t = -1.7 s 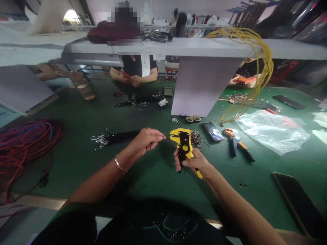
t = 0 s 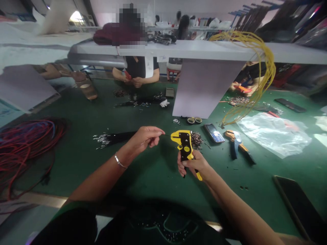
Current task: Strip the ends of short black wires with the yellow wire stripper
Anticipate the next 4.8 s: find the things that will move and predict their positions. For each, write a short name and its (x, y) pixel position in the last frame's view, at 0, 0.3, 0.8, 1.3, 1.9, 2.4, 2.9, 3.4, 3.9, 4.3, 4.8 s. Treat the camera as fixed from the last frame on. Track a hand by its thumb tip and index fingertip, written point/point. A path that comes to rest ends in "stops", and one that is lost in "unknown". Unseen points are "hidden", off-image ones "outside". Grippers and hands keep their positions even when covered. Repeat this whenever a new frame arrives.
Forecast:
yellow and black wire stripper: (186, 148) (190, 145) (187, 147) (176, 159) (165, 169) (164, 170) (177, 157) (177, 153) stops
left hand: (162, 133)/(165, 135) (159, 130)/(163, 128) (161, 126)/(162, 127) (159, 127)/(161, 125) (161, 134)/(163, 134) (163, 136)/(165, 137) (161, 135)/(163, 134) (161, 134)/(162, 134) (161, 134)/(162, 134) stops
right hand: (182, 164)/(181, 160) (185, 161)/(184, 157) (182, 165)/(181, 161) (171, 175)/(171, 170) (171, 180)/(170, 175) (171, 181)/(171, 177) (175, 179)/(173, 173) (174, 173)/(173, 167) (174, 174)/(171, 165) (177, 176)/(172, 164) (178, 175)/(172, 163)

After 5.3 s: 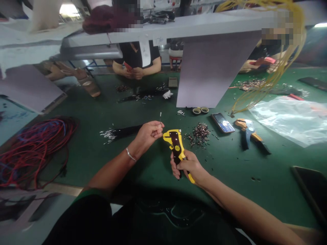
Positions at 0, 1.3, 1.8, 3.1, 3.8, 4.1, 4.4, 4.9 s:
yellow and black wire stripper: (177, 148) (183, 146) (182, 147) (203, 132) (193, 140) (193, 141) (197, 139) (200, 136)
short black wire: (161, 126) (151, 118) (148, 116) (150, 118) (175, 135) (176, 136) (177, 137) (177, 141)
left hand: (164, 129)/(164, 127) (153, 118)/(153, 117) (152, 117)/(152, 117) (154, 118)/(155, 118) (178, 137)/(179, 137) (180, 137)/(181, 138) (180, 139)/(182, 138) (184, 150)/(184, 152)
right hand: (179, 169)/(175, 159) (179, 159)/(177, 151) (182, 165)/(177, 154) (199, 140)/(195, 136) (181, 156)/(182, 150) (182, 156)/(183, 152) (185, 154)/(186, 149) (189, 152)/(190, 144)

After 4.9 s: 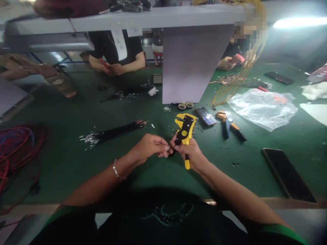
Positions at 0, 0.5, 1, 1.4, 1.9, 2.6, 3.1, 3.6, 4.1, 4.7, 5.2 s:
yellow and black wire stripper: (185, 132) (186, 133) (178, 143) (179, 144) (179, 145) (179, 145) (180, 145) (180, 146) (178, 146) (167, 156) (160, 165)
short black wire: (163, 140) (152, 132) (138, 125) (141, 125) (143, 127) (144, 128) (143, 128) (142, 128) (143, 121) (143, 122) (148, 124)
left hand: (171, 147)/(171, 149) (163, 137)/(163, 137) (151, 126)/(151, 125) (153, 128)/(153, 126) (155, 130)/(155, 128) (156, 132)/(156, 130) (156, 132)/(156, 130) (155, 132)/(155, 131) (151, 125)/(152, 124) (146, 122)/(151, 120) (152, 129)/(153, 131)
right hand: (176, 149)/(176, 141) (176, 151)/(176, 142) (175, 166)/(168, 154) (180, 168)/(169, 158) (179, 169)/(169, 158) (177, 167)/(169, 158) (175, 166)/(171, 160) (175, 165)/(173, 161) (172, 164)/(173, 160) (166, 171)/(165, 167) (168, 171)/(169, 169)

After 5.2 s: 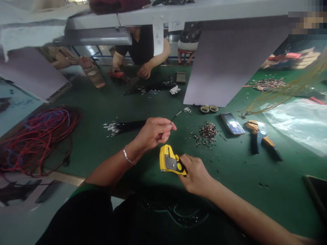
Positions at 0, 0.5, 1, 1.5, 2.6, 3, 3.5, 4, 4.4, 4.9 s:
yellow and black wire stripper: (176, 165) (177, 158) (184, 153) (187, 147) (169, 163) (166, 167) stops
short black wire: (171, 122) (170, 121) (168, 121) (168, 122) (159, 115) (162, 120) (172, 128) (173, 129) (177, 132) (177, 133)
left hand: (175, 127)/(175, 130) (174, 126)/(174, 129) (171, 124)/(172, 128) (169, 124)/(170, 126) (162, 116)/(166, 119) (166, 123)/(171, 125) (172, 131)/(178, 134) (177, 132)/(180, 135) (180, 134)/(183, 138) (181, 137)/(183, 139)
right hand: (183, 173)/(185, 171) (182, 174)/(182, 169) (185, 175)/(181, 167) (190, 167)/(185, 159) (172, 169)/(172, 160) (173, 162)/(171, 157) (171, 150)/(168, 150) (176, 149)/(173, 150) (179, 146)/(179, 149) (181, 145)/(183, 150)

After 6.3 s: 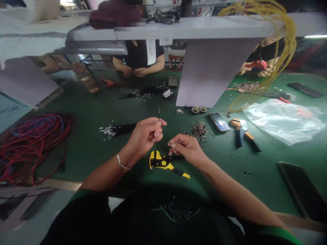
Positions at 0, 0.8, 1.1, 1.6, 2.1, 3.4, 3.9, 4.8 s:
yellow and black wire stripper: (165, 163) (165, 164) (165, 164) (190, 154) (197, 153) (190, 145) (192, 145) (192, 147)
short black wire: (159, 121) (146, 116) (128, 110) (148, 117) (168, 113) (161, 108) (162, 110) (164, 112)
left hand: (163, 122)/(166, 125) (151, 119)/(154, 122) (135, 113)/(136, 118) (153, 120)/(156, 122) (172, 116)/(176, 118) (165, 112)/(168, 113) (166, 112)/(169, 114) (168, 114)/(172, 115)
right hand: (172, 145)/(171, 147) (170, 171)/(168, 159) (170, 172)/(169, 161) (193, 179)/(181, 160) (199, 179)/(185, 160) (188, 165)/(178, 153) (187, 163)/(180, 154) (186, 164)/(182, 158)

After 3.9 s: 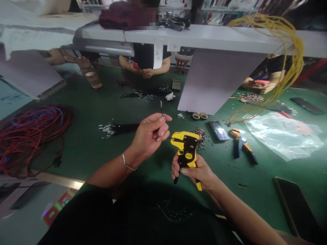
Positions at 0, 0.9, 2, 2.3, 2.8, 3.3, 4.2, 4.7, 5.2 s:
yellow and black wire stripper: (189, 154) (189, 156) (183, 160) (186, 155) (189, 152) (191, 154) (190, 152) (191, 156) (192, 157)
short black wire: (162, 116) (164, 118) (171, 122) (170, 123) (172, 123) (174, 123) (168, 120) (172, 122) (173, 123)
left hand: (166, 119)/(169, 121) (169, 121)/(172, 123) (174, 125)/(176, 129) (175, 126)/(177, 129) (176, 127)/(178, 130) (176, 127)/(178, 129) (172, 122)/(174, 125) (175, 125)/(177, 128) (176, 126)/(178, 129)
right hand: (183, 172)/(177, 161) (182, 172)/(179, 166) (176, 172)/(178, 169) (180, 168)/(181, 165) (183, 166)/(183, 164) (181, 166)/(182, 162) (185, 167)/(182, 158) (187, 174)/(181, 163) (188, 173)/(183, 166)

